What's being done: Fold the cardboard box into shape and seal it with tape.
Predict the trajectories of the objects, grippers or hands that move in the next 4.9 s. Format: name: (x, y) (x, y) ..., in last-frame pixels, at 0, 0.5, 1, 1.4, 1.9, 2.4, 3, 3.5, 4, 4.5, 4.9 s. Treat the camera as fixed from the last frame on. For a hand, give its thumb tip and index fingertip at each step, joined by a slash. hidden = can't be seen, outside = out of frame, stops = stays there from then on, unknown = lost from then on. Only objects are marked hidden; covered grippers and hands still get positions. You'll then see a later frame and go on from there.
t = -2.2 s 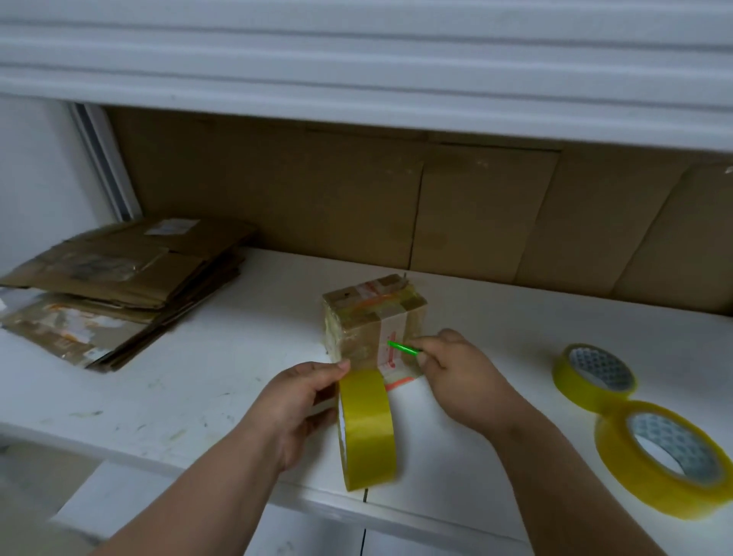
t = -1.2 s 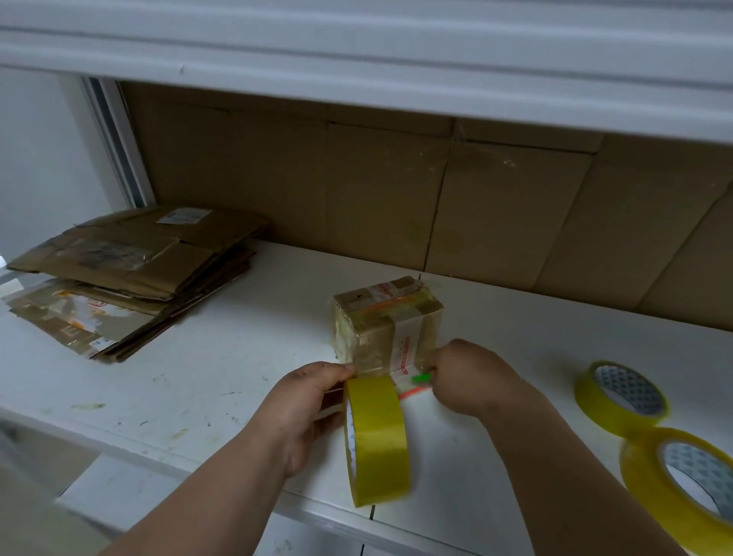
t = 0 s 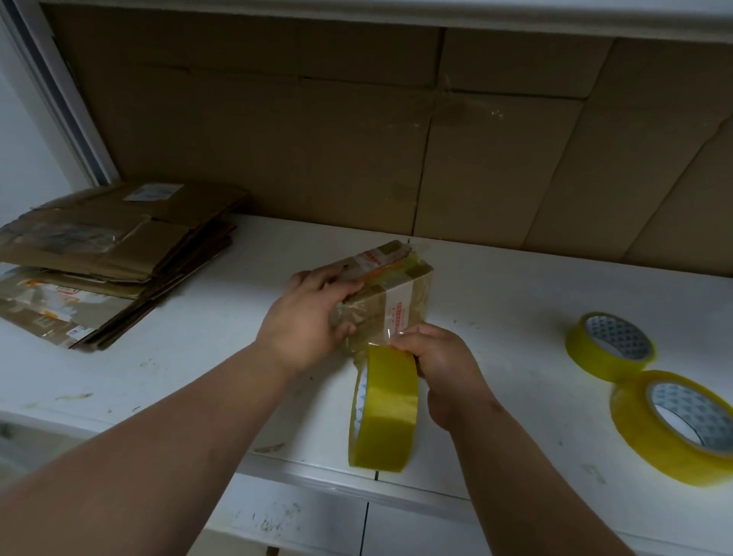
small taped cardboard box: (384, 296) (387, 297) (378, 303) (368, 303) (303, 322) (319, 325) (319, 326) (299, 339) stops
yellow tape roll: (384, 407) (408, 386) (415, 361) (414, 358) (385, 390) (405, 400) (385, 412) (372, 423) (364, 412) (361, 387) (402, 380)
left hand: (354, 325)/(358, 277) (372, 314)/(361, 282) (344, 319)/(349, 279) (322, 305)/(333, 266) (300, 289)/(272, 262) (349, 319)/(327, 283) (336, 347)/(332, 286) (327, 319)/(336, 307) (345, 326)/(331, 340) (298, 310)/(290, 331) (260, 280)/(258, 294)
right hand: (384, 342)/(384, 342) (401, 324)/(401, 324) (413, 304)/(417, 300) (402, 306)/(408, 303) (369, 330)/(376, 330) (387, 344)/(393, 340) (364, 346)/(363, 347) (367, 349)/(365, 359) (364, 337)/(360, 321) (414, 391)/(389, 384) (446, 365)/(419, 355)

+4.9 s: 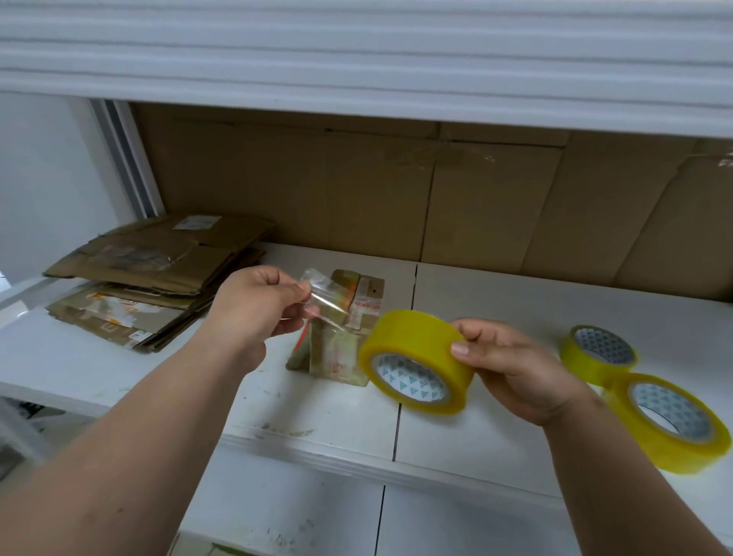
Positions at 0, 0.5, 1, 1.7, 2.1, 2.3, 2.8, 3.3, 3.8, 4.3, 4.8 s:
small taped cardboard box: (344, 326) (344, 326) (344, 326) (344, 326) (341, 315) (343, 316) (347, 316) (341, 318) (339, 322) (350, 318) (366, 313)
yellow tape roll: (416, 361) (446, 351) (441, 362) (414, 373) (413, 372) (417, 370) (407, 370) (406, 374) (415, 369) stops
left hand: (303, 285)/(303, 295) (282, 303)/(283, 304) (284, 315)/(285, 317) (307, 334)/(302, 344) (309, 304)/(314, 327) (340, 322)/(314, 314) (336, 343)/(331, 314) (313, 331)/(324, 312) (317, 336)/(328, 325) (328, 324)/(330, 297) (377, 321)/(352, 293)
right hand: (450, 346)/(428, 344) (441, 314)/(433, 317) (426, 319)/(424, 325) (378, 331)/(394, 339) (375, 332)/(392, 339) (384, 319)/(396, 334) (346, 335)/(392, 338) (352, 335)/(386, 335) (374, 337)/(391, 340) (369, 330)/(394, 338) (395, 346)/(395, 328)

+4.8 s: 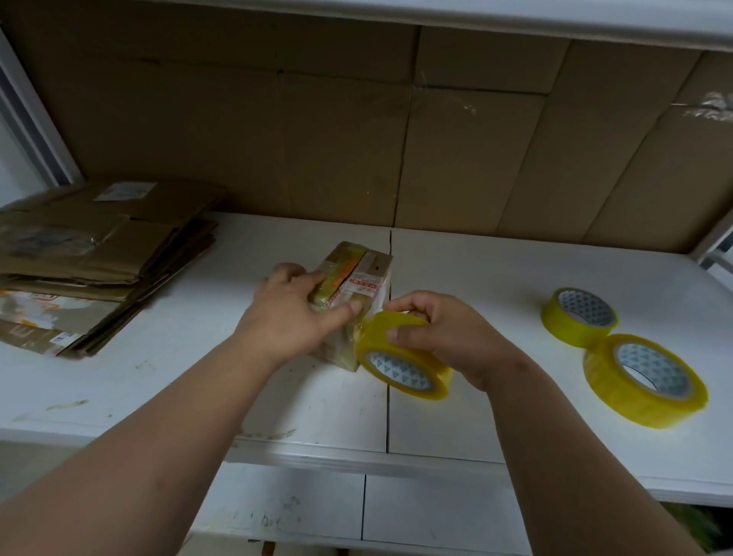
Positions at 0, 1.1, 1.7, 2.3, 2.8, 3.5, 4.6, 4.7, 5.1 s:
small taped cardboard box: (349, 298) (348, 286) (347, 276) stops
yellow tape roll: (403, 355) (367, 381) (363, 375) (363, 380) (365, 376) (362, 375) (366, 380) stops
green utility knife: (420, 344) (420, 344) (420, 344) (417, 348) (361, 306) (342, 310) (400, 347) stops
left hand: (361, 304)/(327, 271) (328, 280)/(321, 254) (324, 301)/(315, 322) (331, 322)/(334, 330) (337, 322)/(336, 329) (330, 323)/(331, 330) (321, 333)/(325, 336) (311, 328)/(304, 332) (331, 300)/(324, 267)
right hand: (384, 332)/(382, 310) (385, 376)/(366, 360) (367, 370)/(357, 352) (430, 349)/(415, 337) (373, 301)/(353, 295) (347, 302)/(342, 305) (333, 331)/(337, 329) (334, 328)/(341, 327) (339, 324)/(345, 327)

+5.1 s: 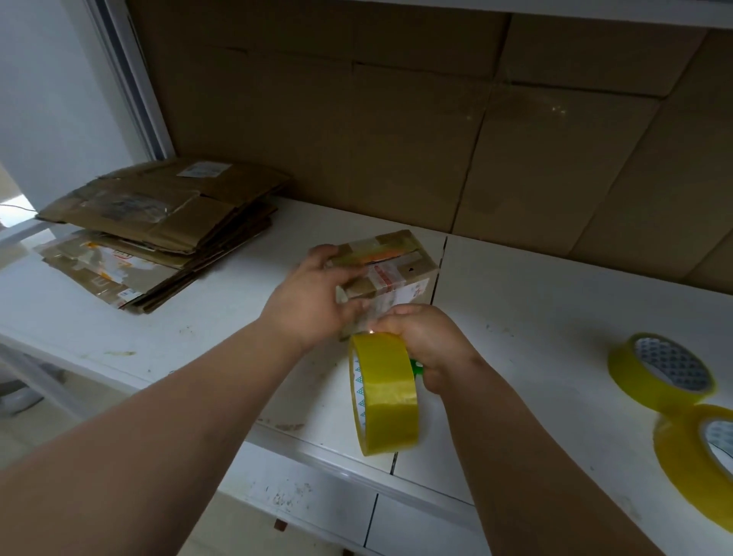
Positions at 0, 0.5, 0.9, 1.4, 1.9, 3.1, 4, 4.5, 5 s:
small taped cardboard box: (380, 277) (374, 279) (352, 274) (345, 273) (324, 273) (289, 289) (320, 301) (340, 292) (319, 300)
yellow tape roll: (384, 392) (394, 393) (384, 388) (384, 385) (379, 376) (365, 363) (491, 340) (513, 395) (514, 390)
left hand: (363, 300)/(363, 266) (355, 307)/(358, 263) (344, 302)/(343, 268) (341, 305)/(351, 264) (336, 293)/(319, 229) (254, 268)/(282, 299) (311, 280)/(293, 240) (320, 267)/(294, 247) (301, 262)/(293, 249)
right hand: (365, 327)/(371, 331) (391, 325)/(391, 332) (373, 324)/(380, 328) (372, 321)/(377, 325) (366, 312)/(369, 315) (362, 306)/(358, 314) (507, 301)/(498, 300) (452, 382)/(444, 327) (360, 291)/(407, 288)

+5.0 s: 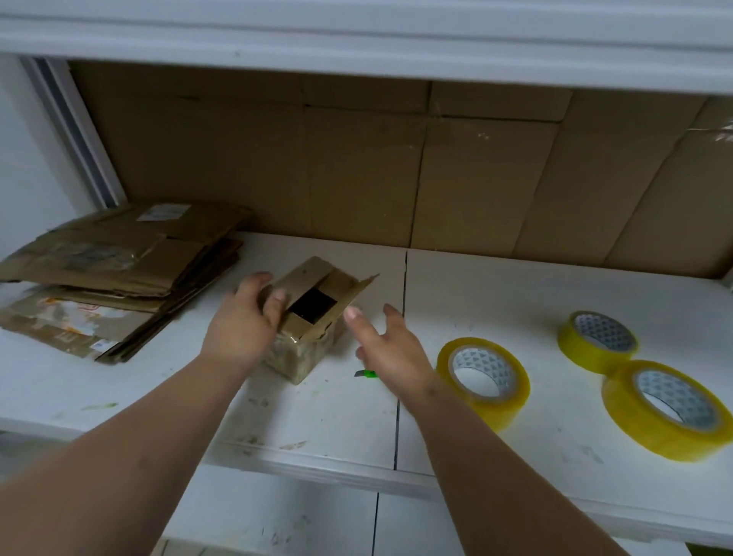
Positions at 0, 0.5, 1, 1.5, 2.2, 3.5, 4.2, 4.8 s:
small taped cardboard box: (309, 319) (292, 311) (284, 303) (285, 287) (282, 282) (266, 226) stops
large cardboard box with black logo: (120, 246) (120, 246) (120, 246) (120, 246) (120, 246) (120, 246) (126, 249) (102, 248)
left hand: (282, 288)/(271, 278) (242, 278)/(235, 243) (262, 313)/(264, 285) (243, 289)/(251, 291) (231, 274)/(236, 248) (260, 239)/(262, 228) (156, 297)/(173, 257) (76, 279)/(97, 227)
right hand: (345, 306)/(382, 300) (339, 315)/(361, 285) (337, 299)/(327, 281) (317, 262)/(334, 250) (325, 229)/(330, 249) (276, 254)/(289, 230) (171, 275)/(173, 280) (144, 244)/(146, 240)

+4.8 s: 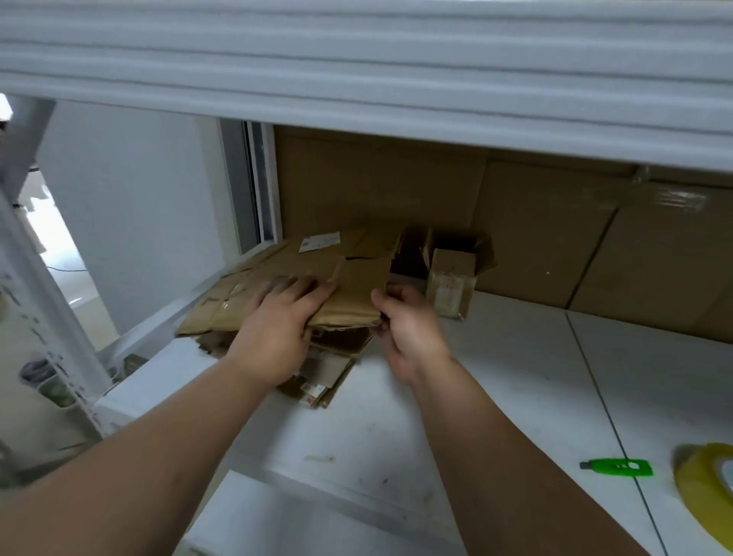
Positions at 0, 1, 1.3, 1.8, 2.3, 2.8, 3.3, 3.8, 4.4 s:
large cardboard box with black logo: (298, 284) (280, 301) (267, 306) (283, 260) (394, 351) (616, 433) (514, 401) (519, 387) (581, 403)
small flattened box with white label: hidden (323, 482) (305, 464) (379, 412) (400, 479) stops
left hand: (307, 322)/(335, 273) (236, 365)/(255, 302) (198, 382)/(222, 316) (205, 355)/(218, 277) (302, 475)/(379, 406) (586, 543)/(651, 472) (419, 426)/(474, 406) (437, 337)/(419, 316) (515, 293)/(522, 268)
right hand: (370, 293)/(373, 289) outside/(316, 443) (324, 511)/(334, 457) (382, 468)/(395, 398) (443, 465)/(450, 425) (667, 555)/(672, 508) outside outside outside/(725, 330)

